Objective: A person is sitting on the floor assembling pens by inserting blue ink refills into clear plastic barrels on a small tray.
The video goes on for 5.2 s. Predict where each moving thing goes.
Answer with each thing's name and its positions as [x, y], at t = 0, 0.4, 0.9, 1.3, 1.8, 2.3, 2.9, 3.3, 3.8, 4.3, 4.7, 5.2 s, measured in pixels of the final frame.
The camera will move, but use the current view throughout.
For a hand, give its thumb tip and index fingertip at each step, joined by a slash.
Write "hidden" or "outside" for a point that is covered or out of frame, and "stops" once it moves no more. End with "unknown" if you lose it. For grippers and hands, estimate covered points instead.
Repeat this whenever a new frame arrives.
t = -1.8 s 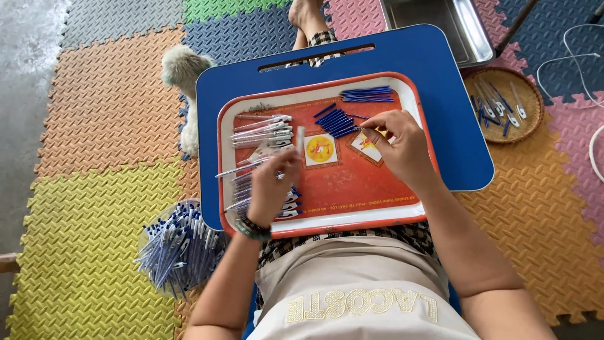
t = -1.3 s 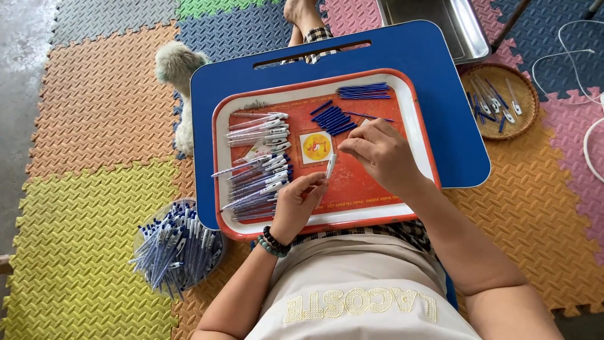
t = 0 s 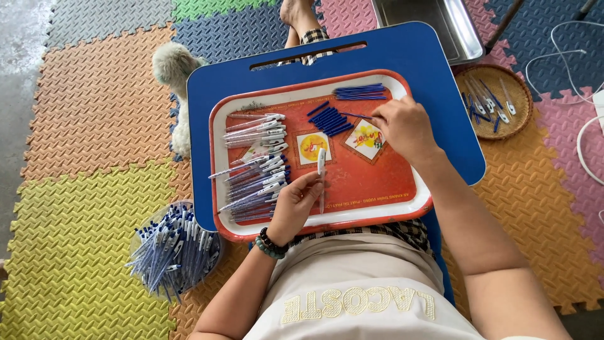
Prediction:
blue ink refill: [361, 116] [363, 115] [358, 124] [349, 134] hidden hidden hidden hidden hidden hidden hidden hidden
short blue pen plunger: hidden hidden hidden hidden [338, 129] [333, 142] [339, 152] [333, 154] [327, 157] [328, 157] hidden hidden
left hand: [322, 185]/[327, 173] [313, 175]/[318, 164] [324, 188]/[326, 174] [325, 189]/[329, 177] [319, 189]/[323, 178] [318, 189]/[321, 177] [323, 194]/[327, 180] stops
right hand: [373, 120]/[373, 115] [375, 120]/[377, 117] [378, 107]/[374, 108] [352, 122]/[361, 99] [348, 131]/[349, 125] [344, 142]/[343, 140] [339, 139]/[337, 135] [332, 147]/[331, 140] [329, 153]/[326, 154] [327, 155]/[329, 158] stops

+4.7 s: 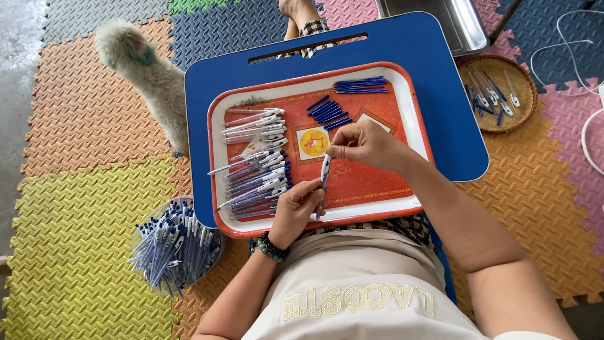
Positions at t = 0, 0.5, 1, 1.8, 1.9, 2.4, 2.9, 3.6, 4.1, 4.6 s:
clear pen barrel with white clip: [323, 181] [325, 182] [324, 182] [263, 157] [263, 157] hidden hidden hidden hidden hidden
clear pen barrel with white clip: hidden hidden hidden [268, 146] [272, 142] [275, 143] [274, 148] [305, 155] [312, 162] [314, 165]
left hand: [321, 193]/[323, 178] [322, 194]/[324, 180] [322, 193]/[324, 180] [242, 167]/[254, 154] [245, 166]/[258, 155] [256, 149]/[252, 139] [259, 153]/[260, 148] [287, 168]/[294, 162] [309, 182]/[311, 168] [318, 188]/[314, 170]
right hand: [325, 153]/[330, 155] [323, 151]/[331, 157] [321, 148]/[332, 162] [265, 97]/[263, 97] [264, 99]/[265, 97] [282, 103]/[280, 96] [325, 128]/[326, 124] [332, 137]/[332, 134] [362, 91]/[364, 88] [371, 99]/[376, 95]

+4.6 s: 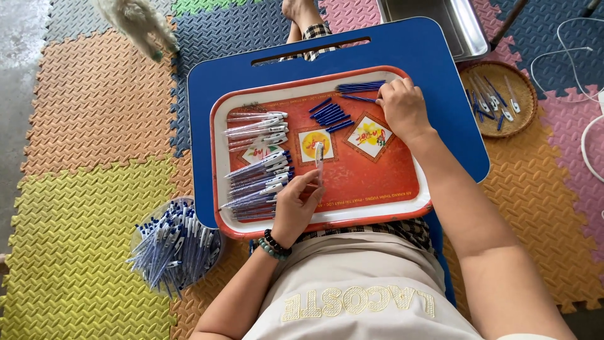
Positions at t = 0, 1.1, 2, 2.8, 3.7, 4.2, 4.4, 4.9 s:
clear pen barrel with white clip: [319, 166] [328, 174] [321, 169] [324, 170] [329, 172] [328, 171] [328, 172] [256, 151]
blue ink refill: [363, 99] [353, 129] hidden hidden hidden hidden hidden hidden
short blue pen plunger: [341, 127] [341, 127] [336, 128] [341, 142] [338, 146] [336, 150] hidden hidden
left hand: [322, 189]/[319, 171] [325, 192]/[326, 174] [322, 192]/[319, 173] [323, 193]/[320, 172] [325, 194]/[325, 174] [326, 195]/[325, 175] [325, 195]/[325, 176] [235, 168]/[247, 154]
right hand: [376, 101]/[381, 97] [361, 109]/[361, 102] [343, 123]/[340, 119] [353, 140]/[350, 139] [339, 140]/[339, 135] [337, 149]/[336, 147] [337, 148]/[336, 147] [329, 103]/[329, 100]

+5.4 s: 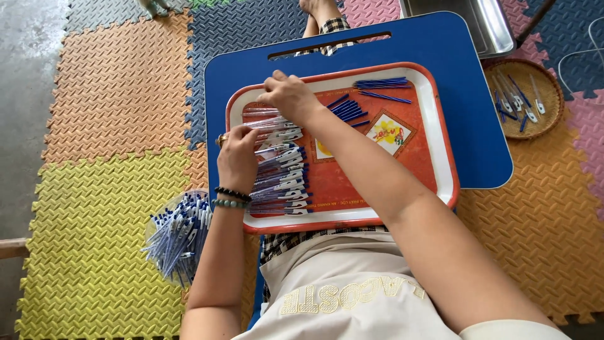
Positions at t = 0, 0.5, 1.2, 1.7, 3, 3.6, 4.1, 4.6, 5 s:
clear pen barrel with white clip: [269, 128] [275, 123] [316, 138] [325, 141] [333, 152] [338, 155] [333, 151] [336, 150] [337, 153]
left hand: [249, 144]/[258, 133] [265, 139]/[266, 132] [311, 161]/[312, 145] [318, 162]/[319, 148] [334, 170]/[333, 152] stops
right hand: [265, 100]/[262, 101] [303, 92]/[304, 95] [330, 107]/[331, 97] [334, 120]/[337, 112] [414, 95]/[411, 100] [393, 91]/[390, 93] [364, 119]/[362, 114] [371, 123]/[369, 118] [377, 125]/[372, 120]

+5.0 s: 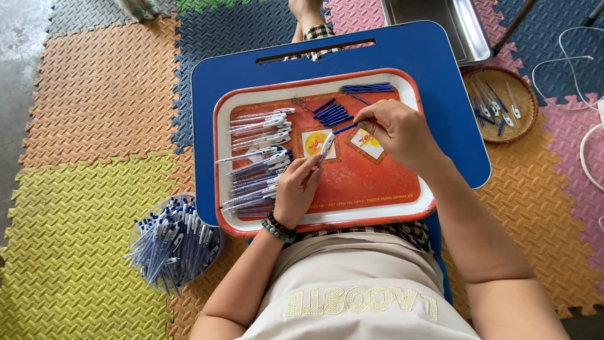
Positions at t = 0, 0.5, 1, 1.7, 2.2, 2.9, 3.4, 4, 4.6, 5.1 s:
clear pen barrel with white clip: [324, 153] [327, 154] [328, 154] [330, 152] [330, 155] [331, 154] [262, 139] hidden hidden hidden
clear pen barrel with white clip: hidden hidden hidden hidden hidden hidden hidden [263, 139] [273, 130] [312, 150]
left hand: [319, 170]/[321, 152] [320, 171]/[324, 154] [321, 171]/[324, 155] [321, 171]/[325, 156] [322, 171]/[326, 158] [323, 173]/[328, 158] [249, 153]/[257, 143] [245, 154]/[254, 146] [269, 140]/[271, 133] [308, 162]/[312, 153]
right hand: [361, 125]/[356, 121] [349, 117]/[348, 109] [346, 117]/[347, 113] [343, 127]/[345, 127] [342, 130]/[343, 133] [342, 133]/[340, 132] [316, 100]/[316, 97] [306, 112]/[305, 105] [300, 103]/[299, 94] [318, 124]/[319, 115]

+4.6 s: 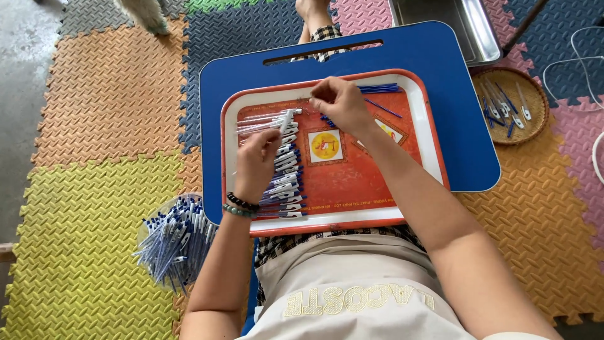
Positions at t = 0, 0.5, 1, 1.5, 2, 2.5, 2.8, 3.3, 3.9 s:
clear pen barrel with white clip: [281, 130] [320, 150] [329, 160] [331, 159] [338, 166] [328, 159] [327, 160] [332, 163] [337, 165]
blue ink refill: [382, 109] [382, 109] [378, 104] [369, 122] [370, 122] hidden hidden hidden hidden
short blue pen plunger: hidden hidden hidden hidden hidden [345, 121] [346, 119] [352, 131] [351, 135]
left hand: [278, 140]/[280, 133] [317, 162]/[320, 153] [330, 167]/[333, 153] [329, 169]/[331, 151] [334, 175]/[339, 157] [326, 169]/[328, 151] [325, 168]/[326, 149] [330, 171]/[332, 153] [335, 176]/[338, 157]
right hand: [308, 103]/[308, 94] [328, 125]/[328, 116] [389, 113]/[391, 109] [383, 116]/[381, 118] [369, 109]/[370, 98] [355, 118]/[355, 112] [355, 119]/[355, 115] [365, 126]/[361, 121] [354, 126]/[354, 119]

